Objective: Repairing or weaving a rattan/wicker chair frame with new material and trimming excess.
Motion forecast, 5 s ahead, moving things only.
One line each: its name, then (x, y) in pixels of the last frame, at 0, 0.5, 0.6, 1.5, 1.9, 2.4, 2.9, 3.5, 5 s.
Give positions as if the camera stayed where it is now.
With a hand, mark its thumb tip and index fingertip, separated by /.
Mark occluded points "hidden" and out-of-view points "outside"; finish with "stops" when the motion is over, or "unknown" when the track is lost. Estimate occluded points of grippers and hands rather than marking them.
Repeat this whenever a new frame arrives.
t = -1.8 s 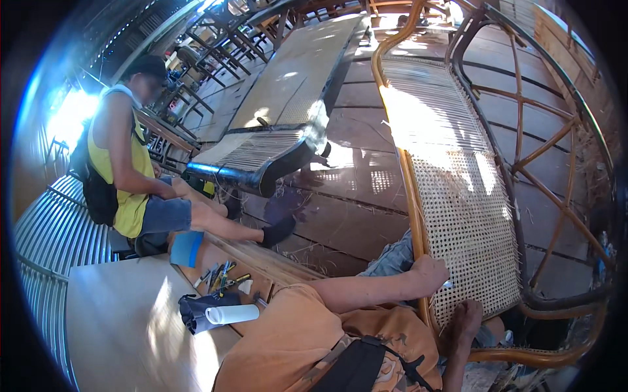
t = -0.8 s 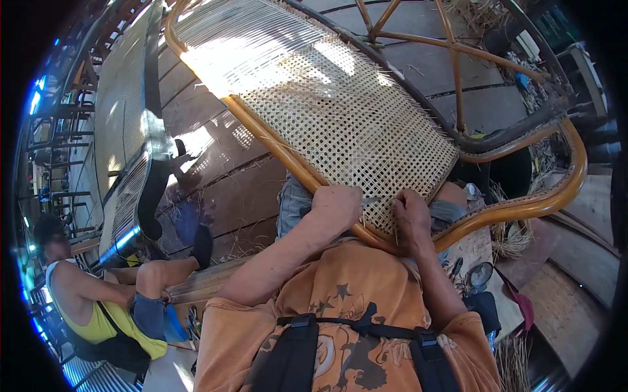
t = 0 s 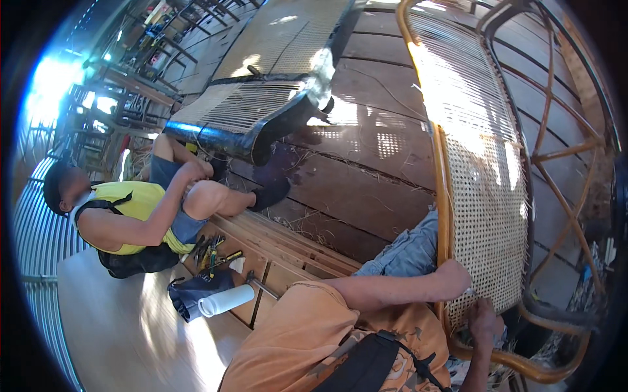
small knife with dark wrapped handle: (467, 290) (467, 292) (466, 291) (454, 287) (456, 299) (456, 301) (448, 298) (436, 293) (452, 252)
left hand: (455, 285)/(453, 284) (453, 288)/(452, 286) (450, 285)/(448, 283) (449, 287)/(445, 283) (448, 302)/(443, 299) (443, 297)/(438, 294) (434, 302)/(433, 296) (434, 295)/(434, 290) (455, 267)/(451, 263)
right hand: (474, 308)/(476, 307) (472, 308)/(476, 306) (471, 307)/(474, 303) (466, 304)/(470, 301) (465, 309)/(468, 309) (462, 307)/(464, 306) (458, 310)/(462, 303) (474, 317)/(474, 315) (452, 295)/(453, 296)

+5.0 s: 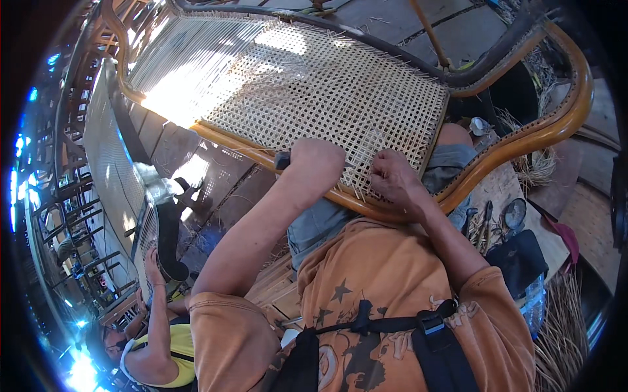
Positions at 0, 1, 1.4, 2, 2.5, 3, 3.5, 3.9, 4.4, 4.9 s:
small knife with dark wrapped handle: (314, 161) (310, 167) (295, 157) (257, 186) (283, 162) (310, 157) (297, 166) (286, 186) (319, 184) (320, 179)
left hand: (331, 166)/(329, 165) (341, 179)/(337, 179) (338, 168)/(331, 170) (326, 176)/(307, 178) (330, 172)/(321, 173) (341, 176)/(336, 176) (335, 175)/(331, 178) (317, 181)/(299, 183) (333, 190)/(314, 185) (328, 185)/(313, 193)
right hand: (374, 177)/(377, 175) (372, 176)/(369, 171) (362, 175)/(361, 167) (340, 171)/(339, 173) (356, 177)/(359, 180) (360, 180)/(356, 180) (354, 179)/(358, 179) (353, 172)/(357, 173) (404, 177)/(407, 176) (408, 179)/(411, 177)

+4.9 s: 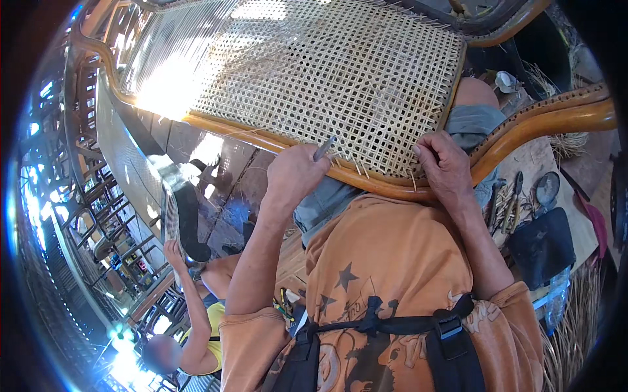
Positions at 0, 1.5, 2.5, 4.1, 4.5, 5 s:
small knife with dark wrapped handle: (320, 152) (314, 154) (312, 181) (322, 162) (317, 166) (293, 153)
left hand: (328, 159)/(314, 167) (315, 162)/(305, 163) (320, 181)/(317, 188) (327, 159)/(316, 167) (328, 159)/(321, 167) (301, 141)/(310, 146)
right hand: (419, 149)/(423, 146) (378, 114)/(373, 115) (380, 107)/(376, 111) (386, 106)/(383, 110) (313, 71)/(318, 70) (300, 87)/(295, 86)

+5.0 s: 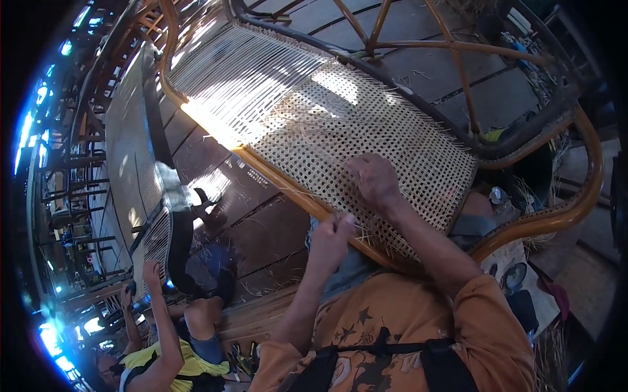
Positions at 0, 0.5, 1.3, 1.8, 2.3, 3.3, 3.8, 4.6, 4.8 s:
small knife with dark wrapped handle: (337, 224) (336, 224) (351, 230) (392, 255) (425, 221) (414, 249) (410, 252) (411, 254) (401, 259)
thin rattan strand: hidden hidden (452, 215) (463, 222) (450, 211) (440, 211) stops
left hand: (350, 218)/(351, 222) (354, 217)/(352, 217) (358, 229)/(353, 227) (396, 254)/(392, 251) (418, 225)/(411, 225) (433, 236)/(431, 243) (425, 247)/(421, 242) (430, 242)/(423, 244) (426, 235)/(419, 234)
right hand: (356, 171)/(352, 168) (415, 236)/(414, 239) (458, 199)/(458, 200) (489, 186)/(484, 188) (460, 206)/(455, 200) (451, 208)/(446, 206) (451, 206)/(445, 203) (451, 208)/(446, 205) (450, 215)/(446, 211)

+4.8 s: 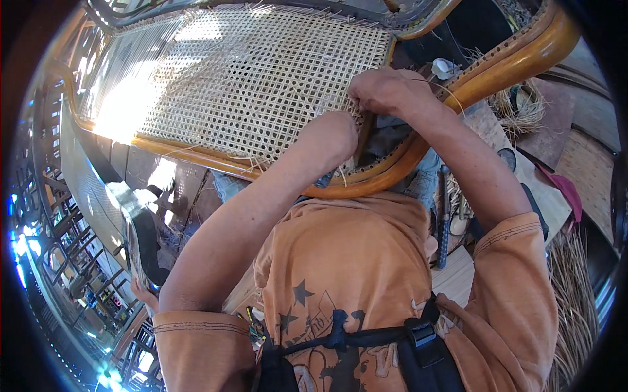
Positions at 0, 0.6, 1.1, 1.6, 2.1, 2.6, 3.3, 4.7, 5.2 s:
small knife with dark wrapped handle: (326, 176) (303, 142) (299, 159) (316, 151) (328, 178) (300, 174) (304, 139) (323, 176) (316, 165)
thin rattan strand: (357, 106) (371, 105) (350, 112) (353, 111) (346, 114) (355, 111) (323, 124) (344, 106) (334, 120)
left hand: (347, 139)/(341, 140) (306, 145)/(289, 160) (320, 153)/(308, 156) (336, 138)/(326, 153) (346, 134)/(337, 142) (318, 155)/(313, 159) (302, 146)/(286, 161) (341, 153)/(335, 154) (338, 140)/(332, 151)
right hand: (371, 104)/(366, 101) (361, 70)/(356, 60) (350, 112)/(358, 109) (363, 107)/(363, 103) (356, 110)/(354, 107) (364, 113)/(360, 106) (327, 123)/(331, 120) (347, 103)/(348, 97) (344, 120)/(343, 115)

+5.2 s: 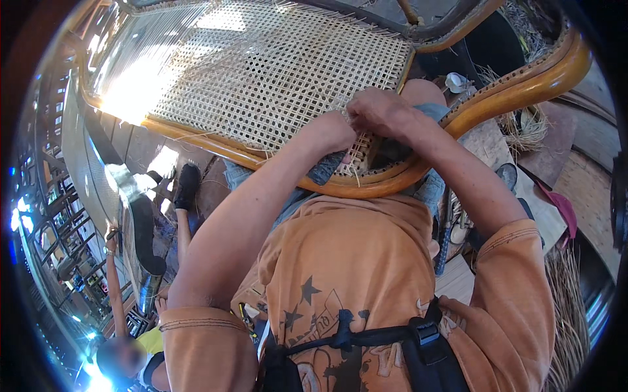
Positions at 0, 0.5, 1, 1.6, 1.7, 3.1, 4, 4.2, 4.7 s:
small knife with dark wrapped handle: (329, 164) (300, 150) (333, 137) (322, 141) (322, 139) hidden (348, 121) (328, 139) hidden
thin rattan strand: (350, 122) (381, 110) (389, 116) (394, 120) (394, 120) (378, 101) (377, 114) (378, 115) (378, 122)
left hand: (353, 142)/(346, 152) (293, 161)/(287, 162) (346, 145)/(352, 150) (321, 153)/(320, 161) (321, 154)/(320, 161) (187, 232)/(188, 228) (341, 125)/(329, 127) (340, 135)/(329, 138) (344, 125)/(337, 127)
right hand: (360, 123)/(359, 118) (382, 99)/(383, 96) (399, 110)/(400, 106) (404, 112)/(408, 109) (406, 112)/(410, 110) (378, 92)/(379, 90) (394, 108)/(392, 107) (395, 103)/(398, 104) (393, 114)/(394, 116)

